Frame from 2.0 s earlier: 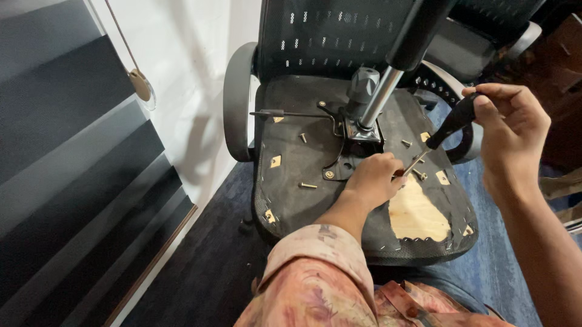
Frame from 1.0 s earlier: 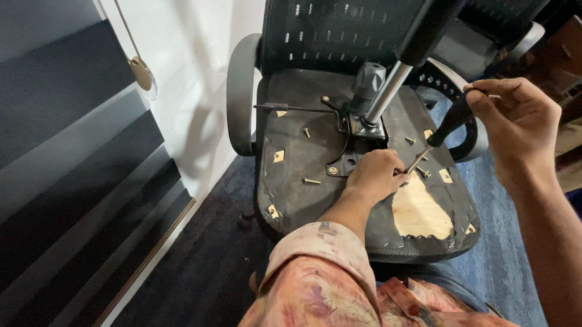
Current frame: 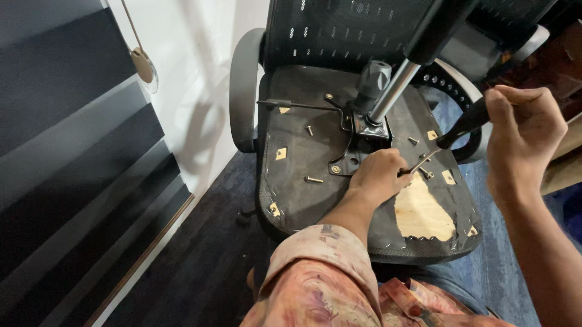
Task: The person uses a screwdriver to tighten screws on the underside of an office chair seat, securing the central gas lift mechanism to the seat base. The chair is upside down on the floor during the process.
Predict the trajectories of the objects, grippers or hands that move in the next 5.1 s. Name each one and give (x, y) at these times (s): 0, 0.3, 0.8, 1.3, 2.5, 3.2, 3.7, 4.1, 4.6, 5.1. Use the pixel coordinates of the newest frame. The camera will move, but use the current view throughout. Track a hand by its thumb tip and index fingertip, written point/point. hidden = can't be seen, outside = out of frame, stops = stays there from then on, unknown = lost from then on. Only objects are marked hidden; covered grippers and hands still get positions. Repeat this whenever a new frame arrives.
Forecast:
right hand: (493, 89)/(499, 93) (485, 99)/(500, 101) (486, 94)/(500, 100) (494, 91)/(501, 94) (485, 95)/(497, 94) (499, 101)/(504, 101) (485, 105)/(502, 104) (492, 106)/(508, 104) (475, 107)/(495, 113) (479, 98)/(493, 99)

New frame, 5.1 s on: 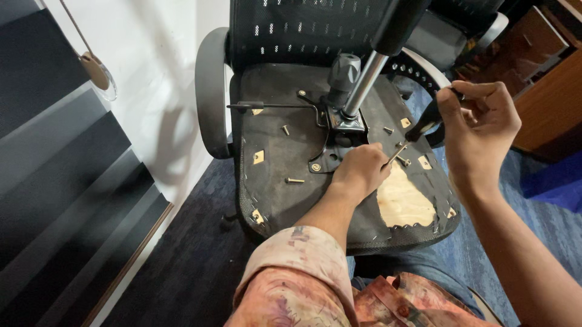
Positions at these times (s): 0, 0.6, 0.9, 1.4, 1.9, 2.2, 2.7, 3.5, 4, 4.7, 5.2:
black-handled screwdriver: (420, 128) (418, 126) (430, 124) (442, 128) (442, 126) (440, 126) (437, 127) (428, 127) (429, 125) (429, 127) (432, 130)
right hand: (443, 86)/(456, 85) (446, 96)/(448, 93) (459, 89)/(466, 85) (474, 99)/(486, 93) (478, 97)/(488, 88) (478, 97)/(477, 87) (474, 97)/(478, 84) (447, 98)/(462, 86) (454, 95)/(464, 83) (464, 95)/(460, 87) (472, 99)/(477, 100)

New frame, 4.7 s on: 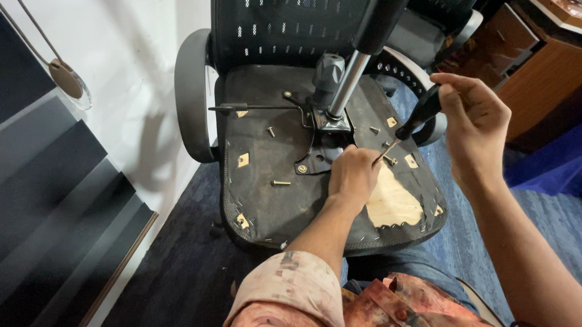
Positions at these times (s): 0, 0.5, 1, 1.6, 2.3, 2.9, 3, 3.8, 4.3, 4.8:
left hand: (380, 162)/(377, 163) (376, 161)/(376, 163) (375, 164)/(375, 166) (377, 162)/(378, 161) (375, 164)/(375, 165) (372, 165)/(376, 164) (372, 166)/(376, 163) (379, 163)/(376, 163) (378, 164)/(373, 163) (390, 151)/(373, 150)
right hand: (443, 91)/(438, 84) (450, 96)/(455, 96) (443, 85)/(446, 83) (447, 87)/(455, 91) (442, 85)/(451, 81) (433, 109)/(443, 96) (426, 97)/(443, 86) (422, 105)/(451, 95) (427, 99)/(441, 81) (428, 96)/(436, 77)

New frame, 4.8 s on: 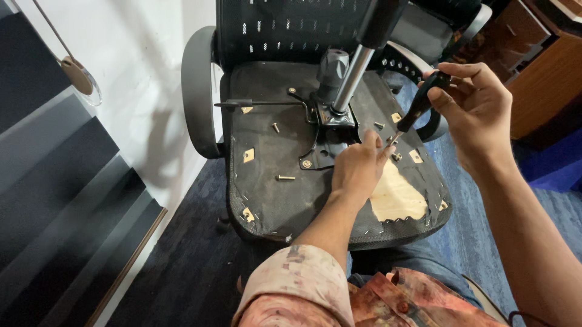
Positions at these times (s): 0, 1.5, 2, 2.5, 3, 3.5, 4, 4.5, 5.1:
left hand: (394, 146)/(376, 145) (380, 157)/(376, 157) (375, 157)/(376, 160) (375, 156)/(375, 157) (377, 157)/(376, 154) (375, 157)/(373, 158) (380, 157)/(378, 156) (384, 151)/(379, 152) (389, 145)/(378, 171)
right hand: (432, 89)/(440, 70) (432, 85)/(441, 72) (421, 85)/(442, 78) (435, 76)/(449, 82) (435, 84)/(439, 78) (436, 78)/(443, 73) (444, 76)/(449, 73) (455, 80)/(455, 82) (426, 81)/(447, 81)

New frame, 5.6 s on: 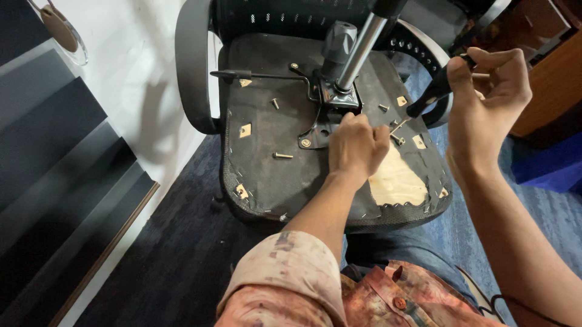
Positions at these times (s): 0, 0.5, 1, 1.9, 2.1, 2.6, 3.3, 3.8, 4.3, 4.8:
left hand: (378, 124)/(368, 137) (390, 133)/(376, 148) (379, 136)/(378, 142) (381, 139)/(375, 142) (383, 140)/(378, 141) (383, 141)/(377, 140) (380, 140)/(378, 141) (375, 143)/(377, 141) (380, 140)/(377, 138) (380, 141)/(375, 140)
right hand: (454, 53)/(473, 61) (448, 62)/(470, 72) (453, 60)/(463, 57) (479, 61)/(480, 56) (469, 56)/(479, 55) (461, 63)/(484, 60) (468, 65)/(473, 63) (442, 56)/(464, 60) (462, 60)/(470, 57) (466, 49)/(476, 40)

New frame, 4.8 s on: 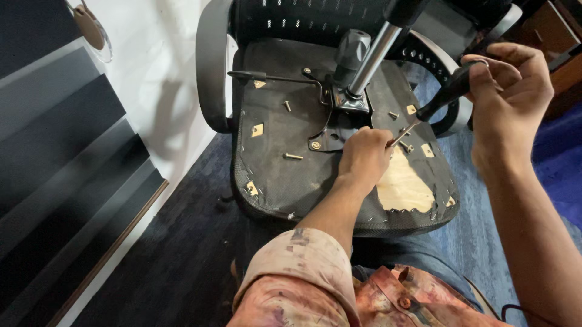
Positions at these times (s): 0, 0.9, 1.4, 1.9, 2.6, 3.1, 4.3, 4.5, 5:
right hand: (480, 62)/(491, 53) (467, 59)/(476, 58) (458, 60)/(465, 56) (474, 62)/(478, 65) (476, 69)/(481, 72) (480, 64)/(484, 71) (484, 63)/(487, 69) (487, 69)/(498, 61) (490, 67)/(502, 62)

